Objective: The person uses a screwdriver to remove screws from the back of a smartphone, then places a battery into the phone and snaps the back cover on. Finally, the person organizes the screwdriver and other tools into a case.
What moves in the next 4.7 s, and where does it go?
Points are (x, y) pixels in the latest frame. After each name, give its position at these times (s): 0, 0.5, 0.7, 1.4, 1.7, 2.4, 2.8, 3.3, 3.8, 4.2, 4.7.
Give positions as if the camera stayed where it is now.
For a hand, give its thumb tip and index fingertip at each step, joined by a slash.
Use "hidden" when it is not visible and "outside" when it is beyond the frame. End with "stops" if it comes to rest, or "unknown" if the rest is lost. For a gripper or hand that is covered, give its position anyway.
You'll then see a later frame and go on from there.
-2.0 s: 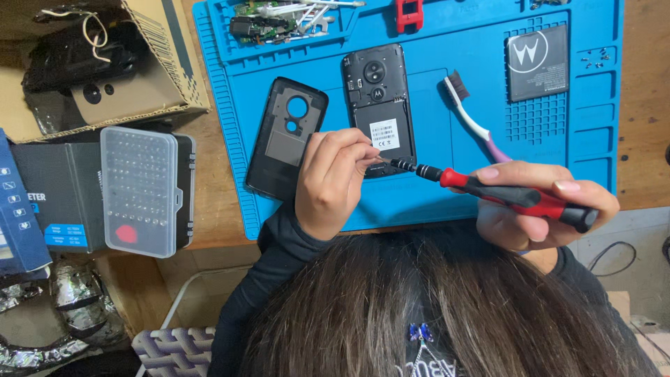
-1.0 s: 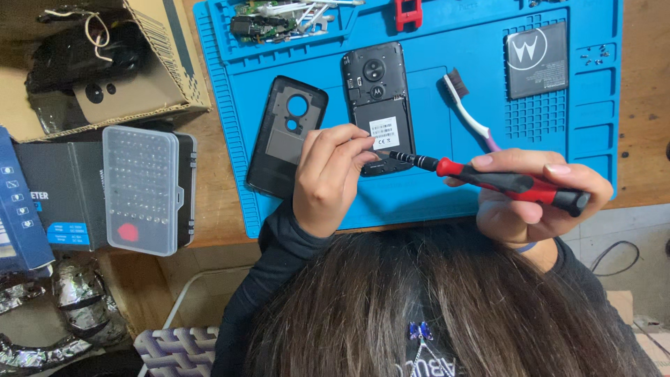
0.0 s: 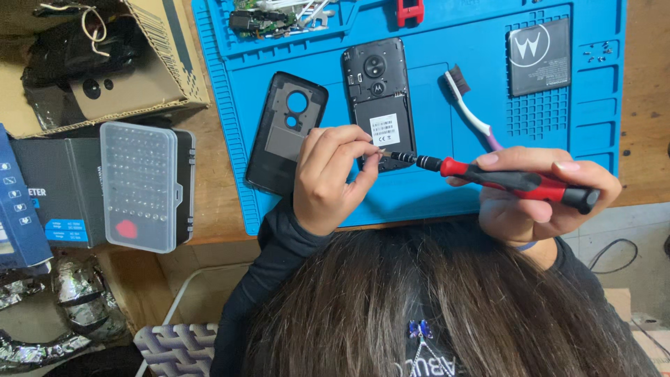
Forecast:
red and black screwdriver: (487, 176) (491, 178) (489, 175) (488, 178) (488, 178) (451, 201) (434, 190) (440, 190) (413, 189) hidden hidden
left hand: (375, 152)/(371, 150) (377, 151)/(373, 151) (378, 152)/(374, 151) (378, 151)/(376, 153) (377, 153)/(373, 151) (338, 143)/(334, 146) (340, 156)/(343, 156) (340, 153)/(342, 159) (332, 163)/(338, 159) (376, 199)/(395, 186) (362, 208)/(393, 198)
right hand: (542, 218)/(561, 173) (546, 221)/(562, 173) (541, 213)/(560, 171) (542, 218)/(560, 172) (545, 218)/(562, 170) (469, 247)/(500, 201) (458, 197)/(412, 180) (441, 205)/(412, 180) (413, 214)/(438, 192) (399, 175)/(410, 156) (367, 204)/(393, 157)

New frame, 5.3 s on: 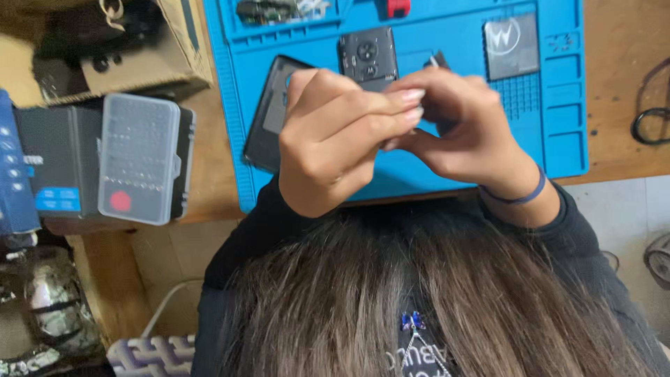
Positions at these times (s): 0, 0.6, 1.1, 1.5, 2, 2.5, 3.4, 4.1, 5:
red and black screwdriver: hidden hidden hidden hidden hidden hidden outside (420, 14) (416, 22)
small red magnetizer block: (398, 6) (398, 6) (398, 6) (398, 6) (398, 6) (398, 6) (398, 6) (382, 16) (383, 10)
left hand: (388, 117)/(416, 115) (391, 126)/(415, 118) (370, 129)/(404, 124) (365, 120)/(395, 117) (355, 122)/(395, 118) (360, 126)/(403, 124) (371, 12)/outside (359, 9)/outside (354, 5)/(350, 16)
right hand: (376, 137)/(389, 102) (377, 145)/(378, 91) (392, 117)/(406, 118) (371, 126)/(378, 95) (384, 119)/(400, 110) (398, 119)/(393, 122) outside (403, 32)/outside (409, 28)/outside

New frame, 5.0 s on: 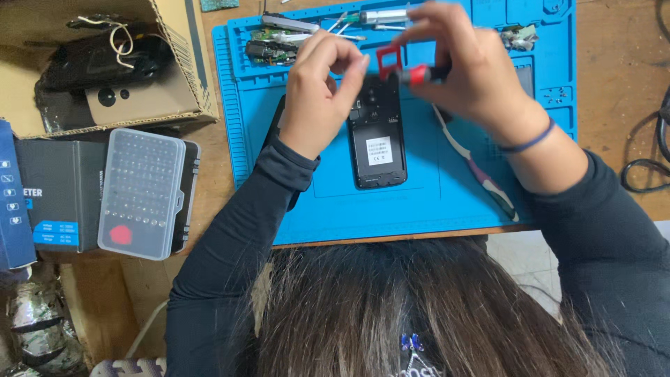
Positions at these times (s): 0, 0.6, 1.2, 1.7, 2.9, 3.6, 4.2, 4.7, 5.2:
red and black screwdriver: (421, 74) (597, 67) (570, 200) (561, 203) (556, 203) (563, 200) (560, 201) (476, 192) (430, 169)
left hand: (363, 60)/(359, 69) (379, 87)/(374, 99) (438, 148)/(430, 148) (438, 153)/(427, 149) (434, 152)/(428, 148) (433, 151)/(429, 148) (440, 160)/(439, 123) (356, 165)/(353, 155) (344, 158)/(346, 153)
right hand: (413, 76)/(414, 17) (623, 64)/(569, 46) (625, 247)/(554, 180) (619, 246)/(544, 181) (613, 250)/(525, 183) (609, 244)/(615, 202) (606, 245)/(567, 185) (495, 224)/(508, 189) (435, 199)/(456, 166)

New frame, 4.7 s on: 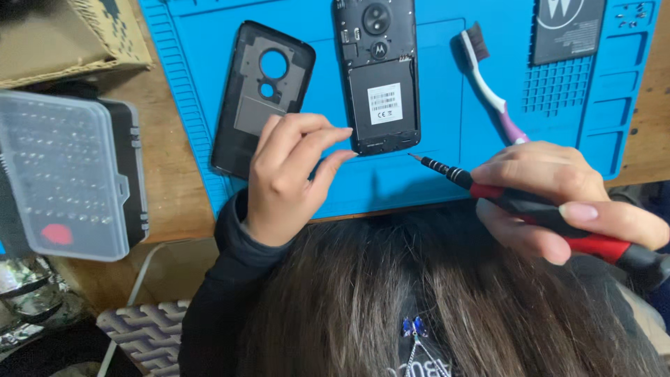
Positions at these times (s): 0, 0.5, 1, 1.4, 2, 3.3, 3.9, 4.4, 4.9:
red and black screwdriver: (529, 209) (462, 168) (454, 161) (453, 161) (440, 146) hidden hidden hidden hidden
left hand: (351, 143)/(347, 131) (334, 133)/(337, 128) (334, 134)/(339, 131) (336, 136)/(339, 132) (347, 164)/(376, 139) (440, 210)/(463, 228) (475, 233)/(492, 245) (458, 247)/(470, 261) (435, 217)/(452, 243)
right hand: (557, 264)/(581, 210) (470, 221)/(504, 170) (451, 204)/(490, 159) (452, 201)/(490, 158) (383, 173)/(438, 133) (400, 160)/(401, 148) (386, 150)/(430, 127) (377, 196)/(427, 153) (396, 190)/(416, 165)

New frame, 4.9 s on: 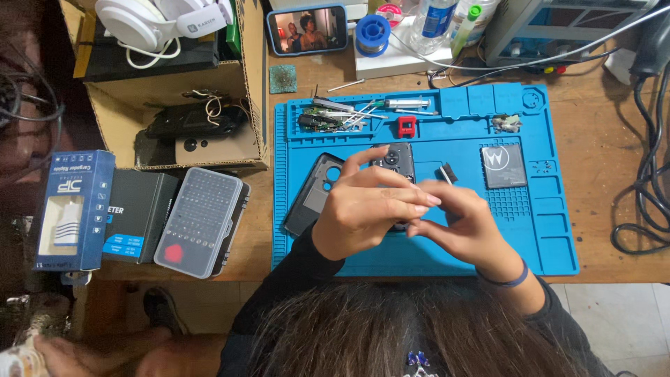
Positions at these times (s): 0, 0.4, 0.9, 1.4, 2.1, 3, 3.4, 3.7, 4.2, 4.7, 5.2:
red and black screwdriver: hidden hidden hidden hidden hidden (511, 202) (461, 218) (447, 211) stops
left hand: (419, 209)/(425, 213) (423, 209)/(426, 210) (413, 214)/(426, 216) (411, 205)/(439, 211) (412, 201)/(439, 204) (408, 237)/(405, 194) (396, 233)/(407, 204) (394, 235)/(404, 211) (392, 247)/(399, 221) stops
right hand: (405, 226)/(415, 207) (409, 221)/(415, 204) (419, 219)/(422, 197) (415, 210)/(434, 211) (425, 207)/(437, 209) (499, 215)/(533, 206) (473, 242)/(478, 249) (465, 225)/(447, 237) (425, 142)/(424, 131) (410, 125)/(410, 122) (408, 133)/(408, 129)

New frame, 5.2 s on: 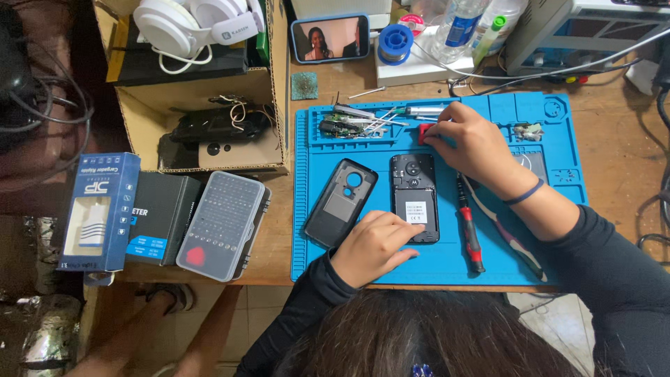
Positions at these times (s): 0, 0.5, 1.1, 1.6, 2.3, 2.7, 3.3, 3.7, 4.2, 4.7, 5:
black Motorola battery: (533, 165) (533, 165) (533, 165) (533, 165) (533, 165) (533, 165) (530, 175) (525, 178) (490, 211) (414, 215) (398, 211)
left hand: (416, 251)/(421, 228) (416, 249)/(423, 225) (417, 249)/(422, 227) (422, 248)/(428, 226) (426, 242)/(433, 223) (427, 241)/(433, 222) (418, 247)/(429, 228) (414, 245)/(419, 228) (420, 240)/(426, 220) (413, 230)/(408, 213) (398, 221)/(377, 183)
right hand: (431, 139)/(431, 135) (433, 142)/(434, 132) (425, 132)/(427, 131) (607, 115)/(608, 122) (586, 176)/(586, 176) (586, 170)/(581, 169) (530, 196)/(530, 162) (534, 207)/(532, 146) (501, 233)/(508, 211) (441, 245)/(458, 204) (445, 238)/(454, 218)

